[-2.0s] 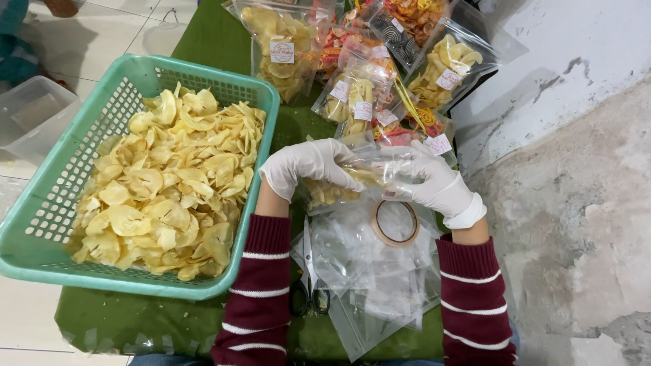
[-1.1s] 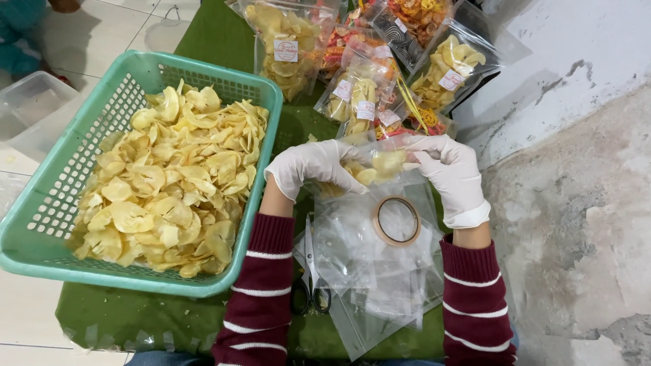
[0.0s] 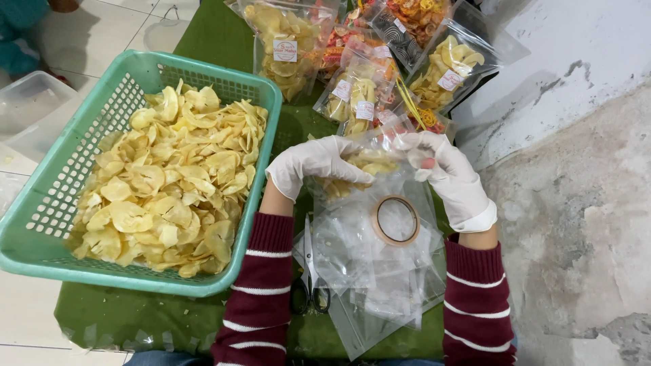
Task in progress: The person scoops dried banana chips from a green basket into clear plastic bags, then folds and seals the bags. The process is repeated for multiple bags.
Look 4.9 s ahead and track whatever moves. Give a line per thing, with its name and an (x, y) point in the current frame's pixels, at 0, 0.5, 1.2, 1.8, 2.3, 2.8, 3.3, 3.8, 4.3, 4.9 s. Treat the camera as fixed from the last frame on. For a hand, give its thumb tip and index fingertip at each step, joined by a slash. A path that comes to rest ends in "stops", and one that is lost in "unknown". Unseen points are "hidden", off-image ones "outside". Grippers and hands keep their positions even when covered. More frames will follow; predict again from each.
left hand: (374, 187)/(374, 169) (371, 184)/(374, 172) (368, 185)/(368, 171) (376, 195)/(387, 170) (375, 184)/(383, 167) (376, 181)/(383, 158) (377, 180)/(385, 158) (375, 182)/(383, 161) (373, 178)/(383, 156) (378, 182)/(382, 162)
right hand: (417, 158)/(407, 141) (403, 164)/(404, 174) (407, 165)/(392, 154) (404, 167)/(386, 167) (400, 153)/(402, 152) (399, 153)/(399, 155) (391, 150)/(396, 144) (448, 129)/(435, 128) (438, 136)/(428, 125) (431, 145)/(424, 119)

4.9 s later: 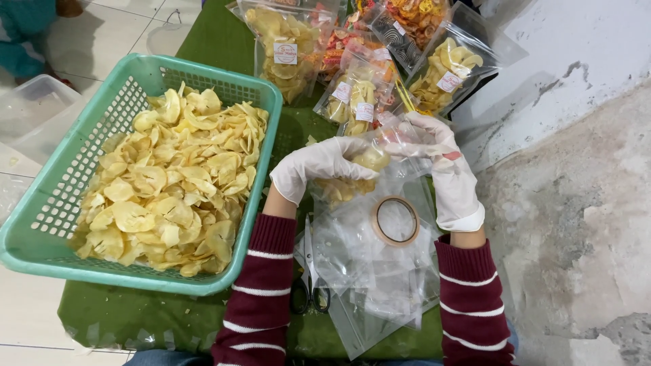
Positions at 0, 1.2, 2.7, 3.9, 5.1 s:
clear plastic bag partly filled with banana chips: (364, 165) (370, 172) (373, 152) (326, 180) (325, 180)
left hand: (377, 182)/(381, 162) (384, 152)/(387, 160) (389, 108)/(400, 112) (351, 7)/outside (236, 147)/(229, 124)
right hand: (428, 144)/(421, 119) (415, 152)/(422, 107) (401, 134)/(404, 130) (359, 167)/(354, 154) (352, 161)/(356, 161)

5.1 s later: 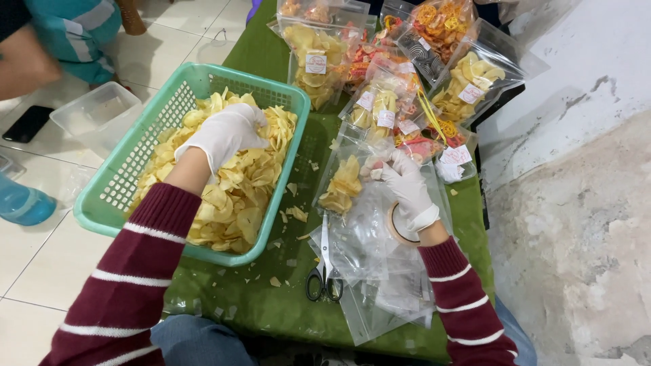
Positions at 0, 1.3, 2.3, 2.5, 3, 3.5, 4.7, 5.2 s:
clear plastic bag partly filled with banana chips: (346, 178) (347, 183) (348, 182) (352, 178) (361, 170) (365, 162) (352, 166) (352, 166)
handful of banana chips: (254, 137) (360, 147) (358, 160) hidden hidden hidden hidden hidden
left hand: (269, 145)/(264, 126) (367, 143)/(371, 131) (362, 148)/(368, 143) (355, 140)/(355, 115) (355, 145)/(351, 142) (348, 93)/(341, 94) (281, 145)/(284, 108) (276, 126)/(278, 117)
right hand: (372, 162)/(376, 162) (371, 164)/(374, 166) (369, 168)/(371, 167) (373, 165)/(373, 163) (390, 166)/(380, 165) (392, 159)/(388, 165) (373, 168)/(379, 168) (373, 168)/(375, 170)

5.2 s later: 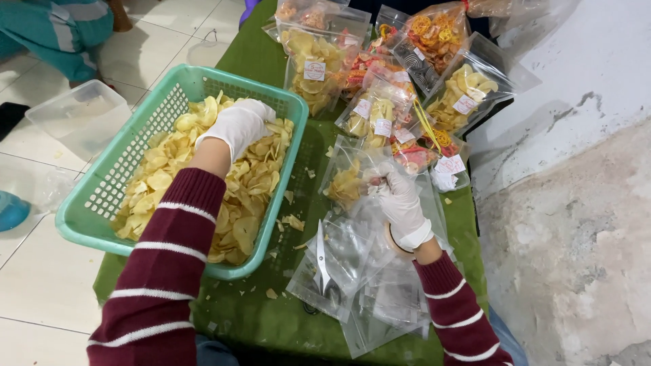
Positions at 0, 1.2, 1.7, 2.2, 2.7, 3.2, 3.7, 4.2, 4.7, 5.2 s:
clear plastic bag partly filled with banana chips: (349, 177) (348, 180) (347, 180) (346, 181) (348, 180) (346, 187) (350, 190) (349, 184) (352, 180) (356, 180)
handful of banana chips: (264, 127) (374, 140) (370, 149) (362, 154) (360, 159) hidden hidden hidden (361, 166) hidden
left hand: (270, 133)/(272, 124) (356, 135)/(365, 132) (354, 145)/(366, 142) (345, 148)/(355, 148) (344, 145)/(354, 148) (368, 146)/(370, 143) (399, 174)/(375, 152) (381, 143)/(370, 148) (372, 149)/(374, 143) (368, 161)/(359, 133)
right hand: (370, 179)/(373, 181) (364, 181)/(368, 180) (367, 178)/(371, 179) (369, 178)/(364, 178) (365, 180)/(369, 179) (366, 179)/(361, 181) (364, 178)/(361, 183) (369, 179)/(366, 179) (371, 171)/(370, 176) (384, 173)/(380, 172)

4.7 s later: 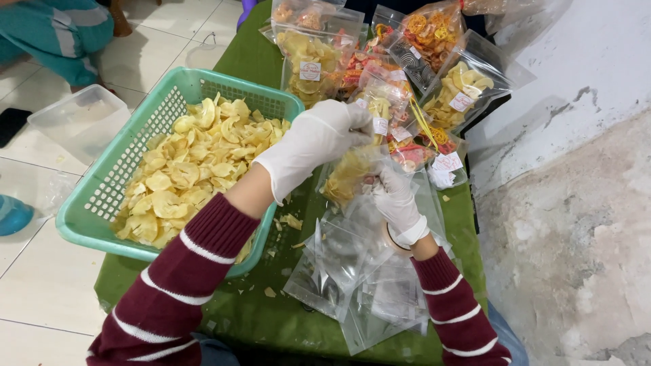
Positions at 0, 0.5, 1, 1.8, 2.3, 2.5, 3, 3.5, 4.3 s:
clear plastic bag partly filled with banana chips: (349, 177) (354, 177) (354, 179) (349, 186) (341, 207) (343, 207) (338, 221) (334, 229) (338, 238)
left hand: (368, 146)/(370, 140) (364, 158)/(355, 131) (341, 170)/(337, 169) (348, 175)/(337, 156) (356, 197)/(341, 147) (337, 168)/(344, 171) (351, 172)/(356, 181) (358, 177)/(364, 189) (365, 191)/(370, 206)
right hand: (368, 168)/(366, 173) (382, 170)/(378, 169) (385, 172)/(378, 170) (378, 174)/(371, 172) (361, 173)/(366, 143) (373, 167)/(368, 164) (372, 189)/(353, 192) (356, 226)/(346, 198) (375, 212)/(363, 211)

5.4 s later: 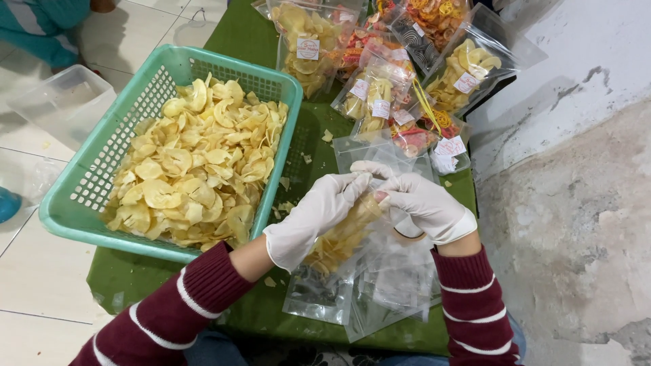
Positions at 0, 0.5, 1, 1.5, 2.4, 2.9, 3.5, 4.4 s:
clear plastic bag partly filled with banana chips: (344, 232) (341, 235) (339, 230) (358, 226) (355, 216) (354, 214) (344, 216) (345, 222)
left hand: (368, 177)/(373, 180) (366, 183)/(372, 188) (365, 248)/(355, 150) (384, 236)/(385, 160) (388, 218)/(374, 158) (371, 171)/(372, 180) (357, 172)/(363, 181) (362, 180)/(364, 190)
right hand: (372, 198)/(379, 214) (359, 204)/(353, 204) (358, 196)/(360, 198) (389, 174)/(383, 181) (392, 180)/(389, 177) (424, 147)/(394, 152) (410, 145)/(371, 139) (374, 197)/(351, 166)

